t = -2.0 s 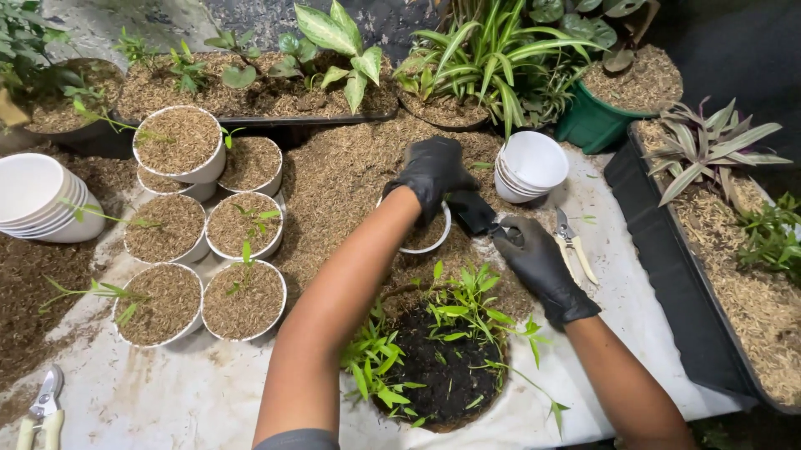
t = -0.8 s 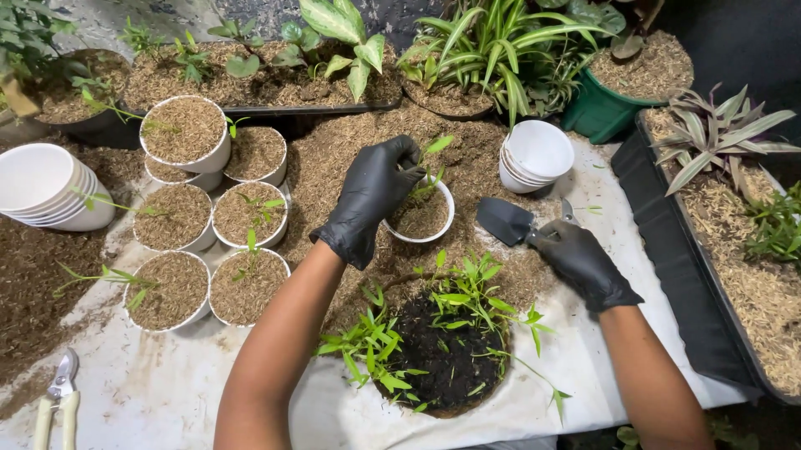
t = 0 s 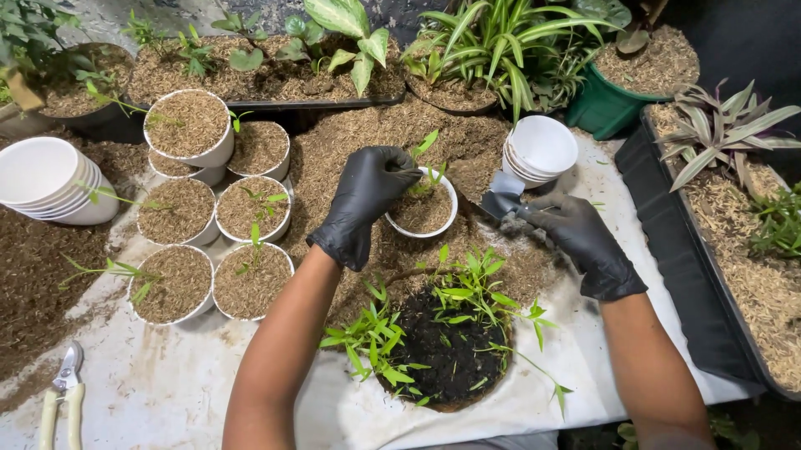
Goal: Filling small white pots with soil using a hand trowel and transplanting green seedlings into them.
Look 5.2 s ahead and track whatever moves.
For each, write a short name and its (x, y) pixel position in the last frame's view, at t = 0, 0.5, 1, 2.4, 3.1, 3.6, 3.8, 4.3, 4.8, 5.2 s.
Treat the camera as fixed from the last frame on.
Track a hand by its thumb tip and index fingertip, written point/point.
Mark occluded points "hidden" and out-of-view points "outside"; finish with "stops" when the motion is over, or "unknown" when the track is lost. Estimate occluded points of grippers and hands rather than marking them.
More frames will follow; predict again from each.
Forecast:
black hand trowel: (511, 204) (501, 141) (496, 154) (513, 154) (488, 128) (527, 197) (545, 226) (499, 216) (520, 218) (514, 216)
green seedling: (424, 164) (424, 163) (431, 166) (429, 165) (443, 167) (463, 178) (465, 175) (469, 189) (490, 179) (445, 167)
left hand: (424, 177)/(418, 174) (423, 176)/(418, 175) (427, 179)/(422, 175) (430, 181)/(422, 178) (402, 175)/(402, 163) (439, 241)/(394, 173) (438, 235)/(397, 171) (431, 235)/(395, 165) (474, 198)/(476, 177) (440, 176)/(441, 171)
right hand: (528, 214)/(529, 206) (517, 175)/(516, 162) (447, 185)/(457, 168) (447, 177)/(461, 160) (432, 158)/(440, 148) (546, 220)/(548, 200) (560, 241)/(558, 238) (503, 234)/(502, 228) (531, 231)/(531, 226) (532, 234)/(526, 216)

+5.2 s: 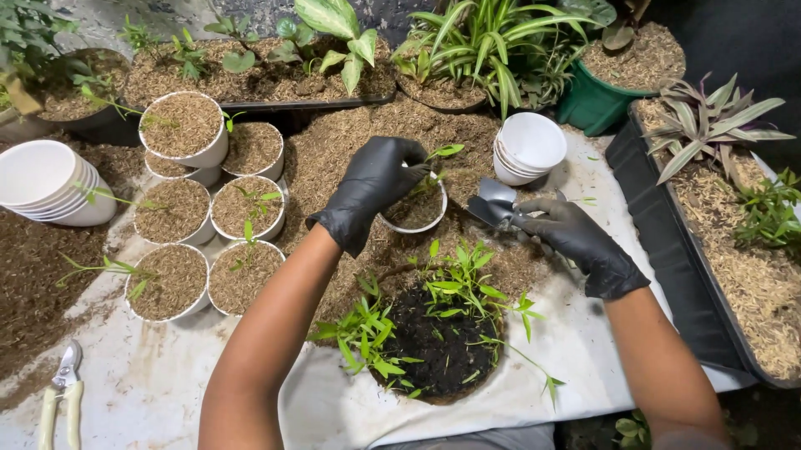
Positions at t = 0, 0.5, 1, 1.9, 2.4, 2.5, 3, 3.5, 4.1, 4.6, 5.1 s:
black hand trowel: (502, 210) (490, 148) (481, 164) (500, 170) (542, 151) (572, 144) (517, 214) (492, 211) (470, 178) (506, 203) (493, 201)
green seedling: (433, 162) (412, 159) (417, 160) (413, 158) (431, 157) (431, 157) (432, 153) (437, 165) (438, 165) (443, 180) (443, 180)
left hand: (429, 171)/(430, 167) (408, 169)/(406, 158) (416, 172)/(410, 166) (412, 173)/(407, 169) (381, 170)/(379, 157) (390, 198)/(366, 154) (428, 234)/(380, 170) (412, 237)/(380, 171) (424, 240)/(378, 170) (404, 234)/(373, 173) (415, 234)/(379, 168)
right hand: (519, 227)/(514, 211) (510, 182)/(516, 164) (432, 188)/(439, 167) (448, 187)/(459, 173) (472, 173)/(482, 162) (512, 176)/(519, 167) (522, 236)/(527, 223) (497, 220)/(498, 220) (496, 199)/(498, 176) (518, 217)/(523, 206) (496, 209)/(501, 205)

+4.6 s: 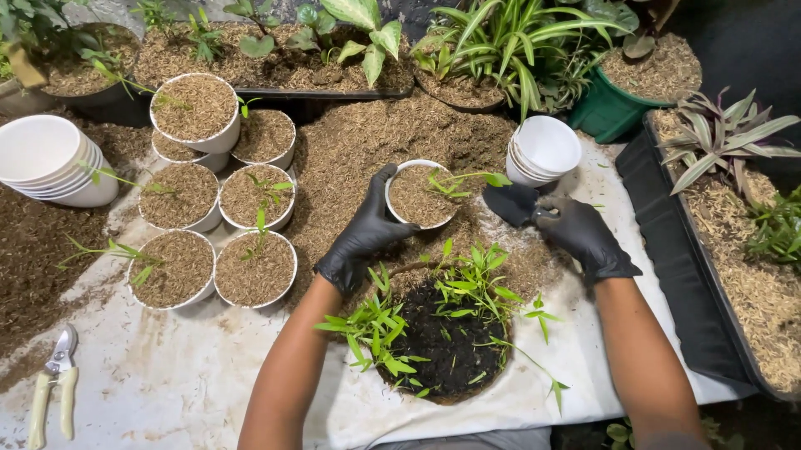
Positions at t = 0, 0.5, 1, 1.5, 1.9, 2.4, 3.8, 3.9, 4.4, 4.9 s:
black hand trowel: (521, 206) (510, 203) (492, 159) (506, 204) (513, 200) (504, 144) (463, 185) (470, 183) (463, 189) (463, 187)
green seedling: (463, 180) (463, 180) (453, 196) (456, 194) (436, 209) (434, 213) (414, 206) (407, 203) (402, 192) (401, 157)
left hand: (420, 233)/(391, 169) (432, 233)/(397, 165) (413, 227)/(392, 168) (433, 234)/(398, 170) (410, 225)/(402, 169) (404, 228)/(398, 163) (445, 236)/(397, 168) (425, 228)/(384, 168) (444, 230)/(391, 167) (443, 237)/(388, 163)
right hand: (534, 221)/(537, 210) (514, 212)/(517, 208) (508, 183)/(512, 158) (514, 220)/(517, 205) (524, 212)/(519, 205) (524, 175)/(534, 150) (489, 207)/(477, 189) (497, 205)/(480, 187) (480, 227)/(465, 205) (481, 228)/(472, 211)

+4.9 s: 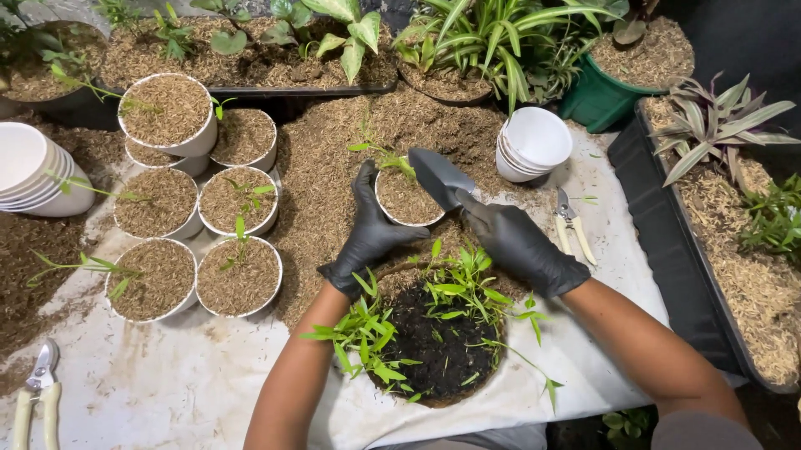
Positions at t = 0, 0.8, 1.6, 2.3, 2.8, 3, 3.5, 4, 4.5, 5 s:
black hand trowel: (449, 186) (446, 184) (437, 182) (438, 178) (443, 173) (433, 174) (435, 170) (505, 210) (503, 198) (484, 148)
green seedling: (384, 156) (402, 138) (416, 145) (433, 151) (440, 163) (438, 173) (440, 171) (444, 166) (433, 189) (435, 188)
left hand: (431, 237)/(371, 162) (399, 231)/(366, 161) (397, 224)/(364, 159) (400, 230)/(365, 155) (401, 228)/(365, 160) (402, 228)/(373, 165) (405, 235)/(378, 173) (413, 226)/(368, 165) (395, 224)/(380, 163) (430, 234)/(375, 171)
right hand: (469, 229)/(459, 211) (466, 207)/(453, 185) (457, 211)/(443, 192) (458, 197)/(446, 186) (460, 184)/(455, 174) (459, 189)/(468, 197) (462, 184)/(457, 177) (512, 222)/(513, 204) (514, 211)/(518, 198) (496, 182)/(503, 158)

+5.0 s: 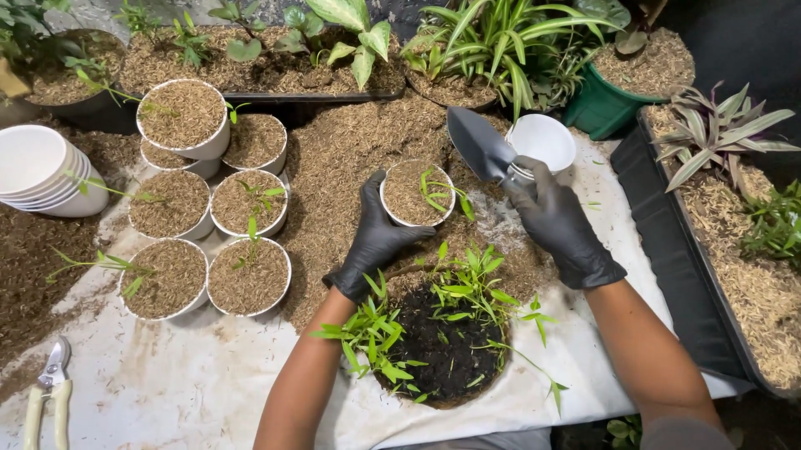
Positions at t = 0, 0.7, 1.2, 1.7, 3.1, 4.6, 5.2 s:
black hand trowel: (491, 153) (448, 187) (514, 211) (497, 208) (455, 186) (444, 224) (502, 210)
green seedling: (443, 191) (428, 200) (404, 204) (400, 199) (385, 163) (397, 147) (428, 140)
left hand: (438, 236)/(384, 174) (424, 225)/(377, 169) (412, 229)/(386, 166) (418, 233)/(386, 176) (415, 226)/(383, 168) (428, 240)/(379, 171) (403, 229)/(377, 165)
right hand: (503, 185)/(509, 162) (469, 217)/(459, 198) (519, 229)/(530, 198) (497, 222)/(500, 213) (477, 212)/(467, 195) (480, 252)/(465, 227) (509, 226)/(514, 217)

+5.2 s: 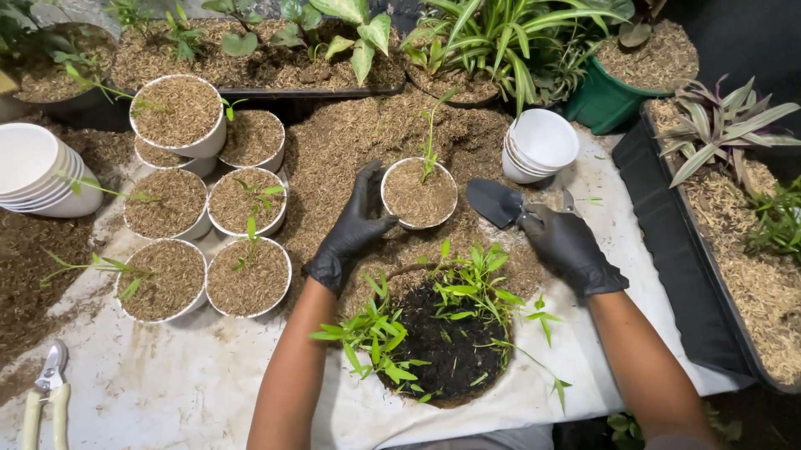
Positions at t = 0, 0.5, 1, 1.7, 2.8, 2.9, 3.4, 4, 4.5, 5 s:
black hand trowel: (506, 207) (509, 197) (494, 195) (462, 199) (451, 183) (454, 174) (444, 169) (505, 210) hidden hidden
small white pot with soil: (419, 194) (419, 194) (420, 194) (415, 196) (415, 194) (415, 194) (417, 194) (417, 196) (415, 195) (230, 159)
green seedling: (431, 136) (435, 135) (440, 136) (447, 146) (450, 177) (449, 187) (454, 186) (455, 194) (453, 189) (257, 126)
left hand: (405, 227)/(378, 162) (421, 228)/(379, 158) (428, 233)/(394, 168) (412, 230)/(379, 167) (419, 229)/(375, 161) (406, 224)/(375, 161) (414, 229)/(372, 161) (378, 196)/(368, 171) (382, 199)/(383, 188) (191, 226)/(181, 176)
right hand: (512, 223)/(518, 214) (525, 215)/(522, 200) (515, 217)/(501, 201) (485, 229)/(474, 207) (482, 202)/(469, 188) (488, 193)/(475, 177) (485, 174)/(465, 164) (513, 255)/(516, 232) (457, 191)/(446, 184) (289, 137)/(280, 119)

